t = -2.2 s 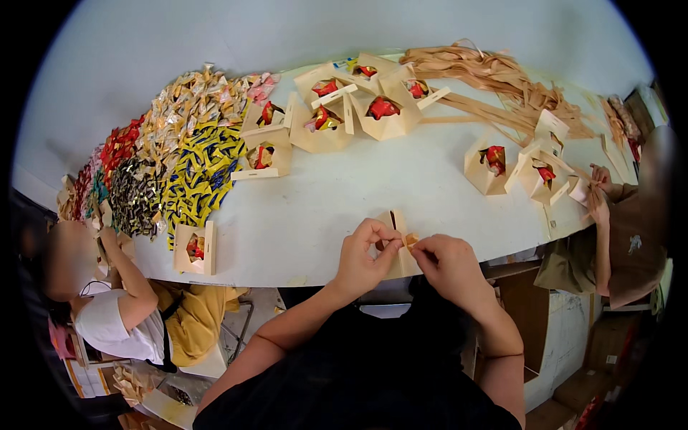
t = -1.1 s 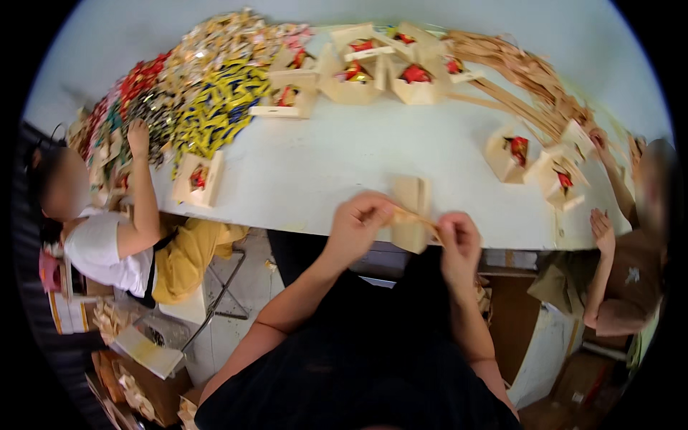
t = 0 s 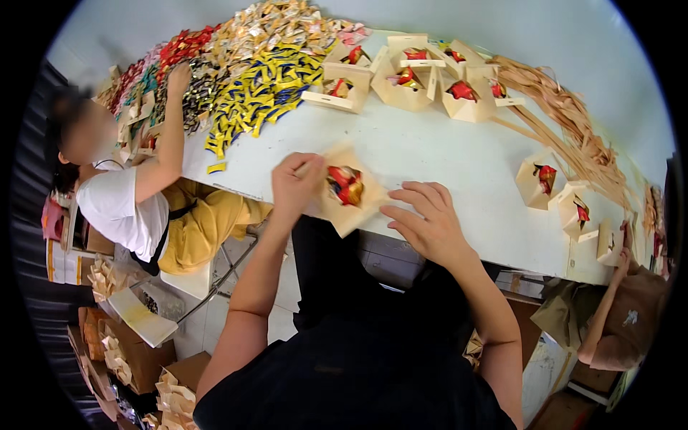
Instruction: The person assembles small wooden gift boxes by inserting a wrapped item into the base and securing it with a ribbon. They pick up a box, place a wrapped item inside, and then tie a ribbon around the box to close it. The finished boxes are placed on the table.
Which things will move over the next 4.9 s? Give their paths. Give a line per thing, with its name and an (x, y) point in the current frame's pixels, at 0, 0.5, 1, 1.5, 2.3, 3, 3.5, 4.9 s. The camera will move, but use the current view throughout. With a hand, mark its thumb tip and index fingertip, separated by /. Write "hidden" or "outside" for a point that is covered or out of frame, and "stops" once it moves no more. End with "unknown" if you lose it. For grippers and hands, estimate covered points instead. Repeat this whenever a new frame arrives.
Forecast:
small wooden gift box: (346, 188) (420, 219) (413, 198) (413, 198) (418, 196) (417, 194) (418, 194) (424, 198)
tan ribbon: (516, 128) (516, 128) (516, 128) (520, 156) (505, 184) (483, 189) stops
left hand: (317, 161)/(316, 160) (410, 216)/(414, 209) (401, 209)/(401, 196) (402, 210)/(400, 194) (408, 209)/(404, 186) (409, 209)/(405, 188) (410, 210)/(405, 190) (399, 197)/(399, 198)
right hand: (399, 222)/(394, 212) (430, 220)/(432, 215) (472, 144)/(480, 130) (485, 144)/(486, 144) (467, 207)/(469, 215) (422, 187)/(420, 204) (420, 199)/(417, 204) (408, 204)/(421, 207)

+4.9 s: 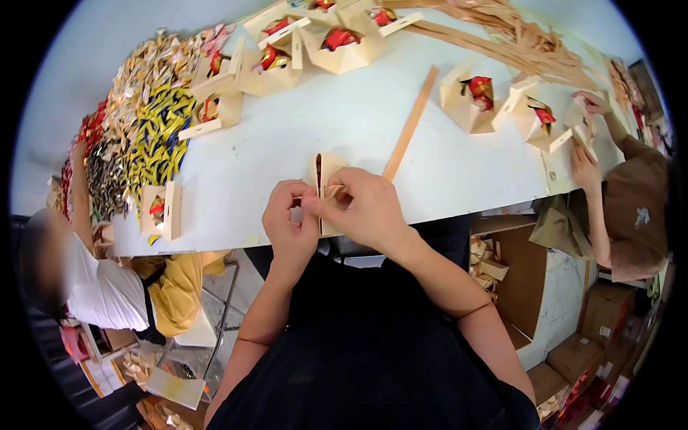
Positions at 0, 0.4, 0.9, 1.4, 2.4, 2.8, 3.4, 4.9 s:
small wooden gift box: (326, 188) (334, 190) (334, 190) (339, 200) (347, 196) (352, 183) (350, 173) (354, 201)
tan ribbon: (400, 148) (306, 193) (300, 175) (318, 181) (316, 171) (319, 195) (344, 172) (352, 184)
left hand: (307, 192)/(309, 193) (198, 209)/(208, 203) (308, 166)/(322, 165) (352, 181)/(355, 174) (335, 171)/(351, 178) (342, 190)/(347, 179) (288, 185)/(308, 198) (356, 200)/(357, 189)
right hand: (315, 199)/(336, 193) (324, 200)/(353, 193) (326, 200)/(355, 191) (301, 148)/(317, 164) (349, 190)/(345, 164) (349, 169)/(349, 174) (417, 131)/(407, 135) (361, 163)/(372, 173)

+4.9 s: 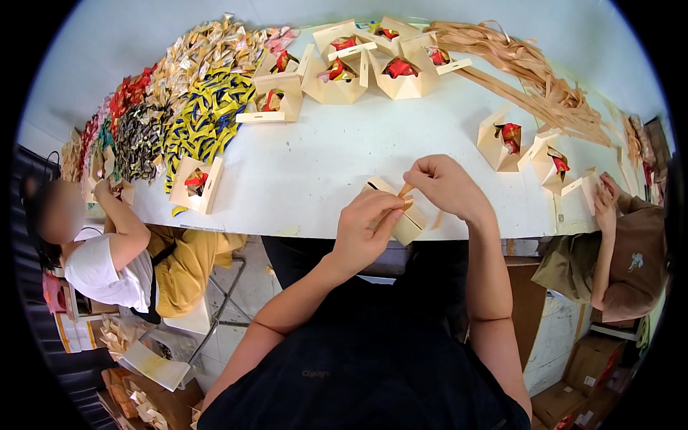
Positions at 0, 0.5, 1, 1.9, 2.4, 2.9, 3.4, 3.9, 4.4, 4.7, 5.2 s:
tan ribbon: (404, 192) (400, 201) (394, 205) (390, 203) (398, 207) (388, 200) hidden hidden hidden hidden hidden
small wooden gift box: (197, 184) (197, 184) (197, 184) (197, 184) (197, 184) (197, 184) (197, 184) (194, 185) (355, 201) (371, 206) (382, 211)
left hand: (399, 210)/(402, 200) (388, 202)/(382, 196) (385, 200)/(388, 201) (379, 195)/(383, 200) (389, 205)/(393, 205) (367, 192)/(366, 199) (295, 137)/(291, 144) (217, 198)/(206, 195) (364, 243)/(362, 235) (348, 175)/(344, 165) (372, 202)/(380, 190)
right hand: (408, 179)/(414, 190) (405, 206)/(404, 202) (388, 206)/(392, 198) (393, 209)/(394, 200) (394, 208)/(397, 202) (415, 209)/(415, 212) (566, 339)/(566, 324) (516, 301)/(520, 286) (384, 238)/(378, 231) (399, 240)/(394, 237) (386, 225)/(387, 215)

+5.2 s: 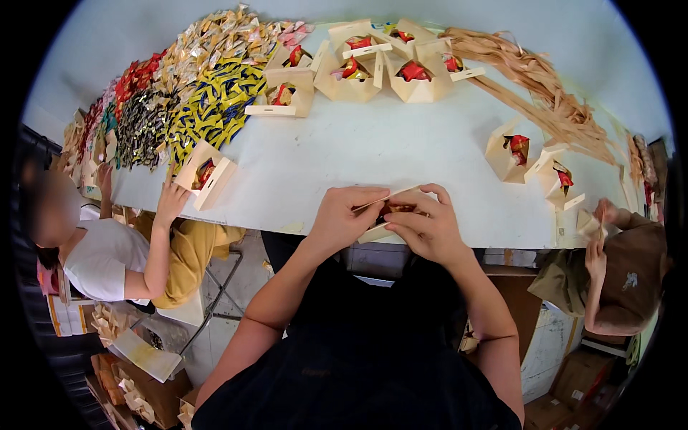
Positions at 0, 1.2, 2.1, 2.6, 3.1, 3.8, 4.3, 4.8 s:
small wooden gift box: (389, 213) (358, 182) (287, 249) (335, 220) (353, 202) (356, 199) (353, 194) (357, 192)
small wooden gift box: (205, 174) (205, 174) (226, 169) (448, 156) (502, 155) stops
bunch of tan ribbons: hidden (568, 112) (568, 112) (568, 112) (568, 112) (561, 114) (509, 77) (497, 85)
left hand: (379, 203)/(387, 192) (361, 197)/(354, 184) (288, 264)/(281, 259) (328, 231)/(324, 221) (342, 213)/(339, 201) (343, 216)/(339, 205) (345, 209)/(342, 196) (355, 203)/(342, 190)
right hand: (391, 227)/(393, 218) (475, 92)/(485, 94) (263, 183)/(256, 183) (471, 189)/(458, 178) (525, 168)/(526, 144) (556, 112)/(562, 120) (505, 59)/(513, 67) (534, 25)/(535, 51)

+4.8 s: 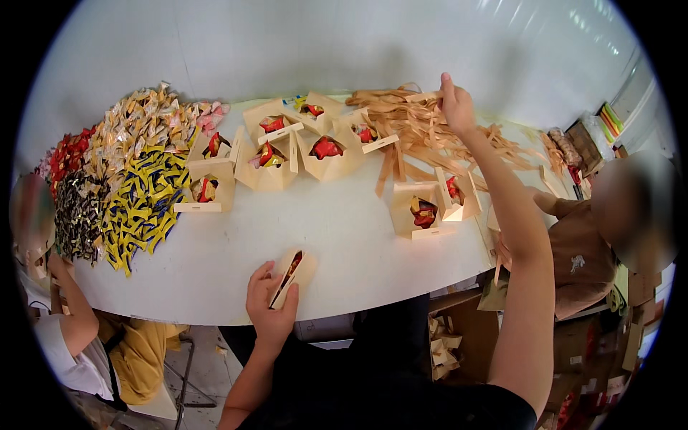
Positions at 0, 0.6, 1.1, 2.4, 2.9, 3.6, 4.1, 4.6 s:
small wooden gift box: (292, 277) (293, 271) (291, 273) (302, 279) (317, 278) (315, 261) (321, 270) (321, 271)
tan ribbon: (435, 99) (341, 281) (318, 288) (322, 263) (290, 279) (309, 255) (314, 242) (325, 246)
left hand: (292, 286)/(278, 277) (294, 284)/(280, 274) (290, 285)/(278, 278) (291, 280)/(294, 278) (214, 277)/(216, 277) (306, 251)/(317, 254) (327, 250)/(329, 247) (311, 245)/(327, 244)
right hand: (438, 78)/(440, 101) (331, 286)/(343, 294) (319, 276)/(315, 283) (306, 279)/(309, 280) (315, 287)/(339, 282) (308, 271)/(330, 272) (327, 227)/(330, 246) (328, 255)/(336, 257)

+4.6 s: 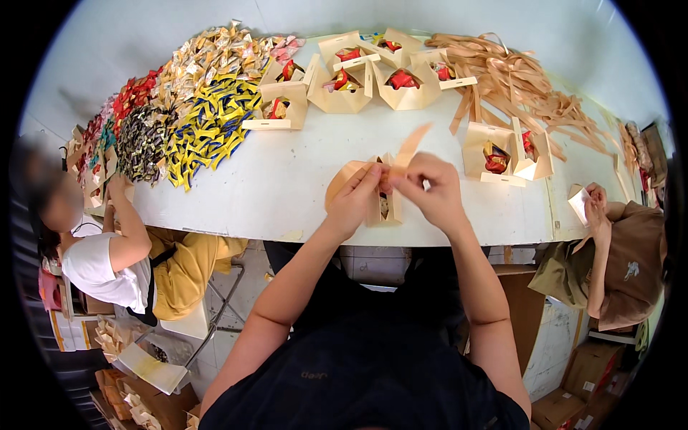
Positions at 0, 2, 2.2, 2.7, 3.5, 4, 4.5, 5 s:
tan ribbon: (391, 170) (380, 188) (388, 180) (384, 188) (385, 196) (385, 189) (384, 196) (383, 196)
left hand: (378, 167)/(395, 171) (379, 182)/(391, 167) (346, 171)/(370, 170) (320, 213)/(334, 246) (374, 209)/(377, 204) (380, 196)/(387, 181) (376, 198)/(368, 190) (374, 191)/(375, 182)
right hand: (393, 178)/(401, 181) (412, 168)/(398, 173) (429, 170)/(417, 172) (423, 193)/(429, 184) (397, 191)/(397, 187) (392, 199)/(395, 203) (393, 193)/(400, 201) (387, 203)/(383, 190)

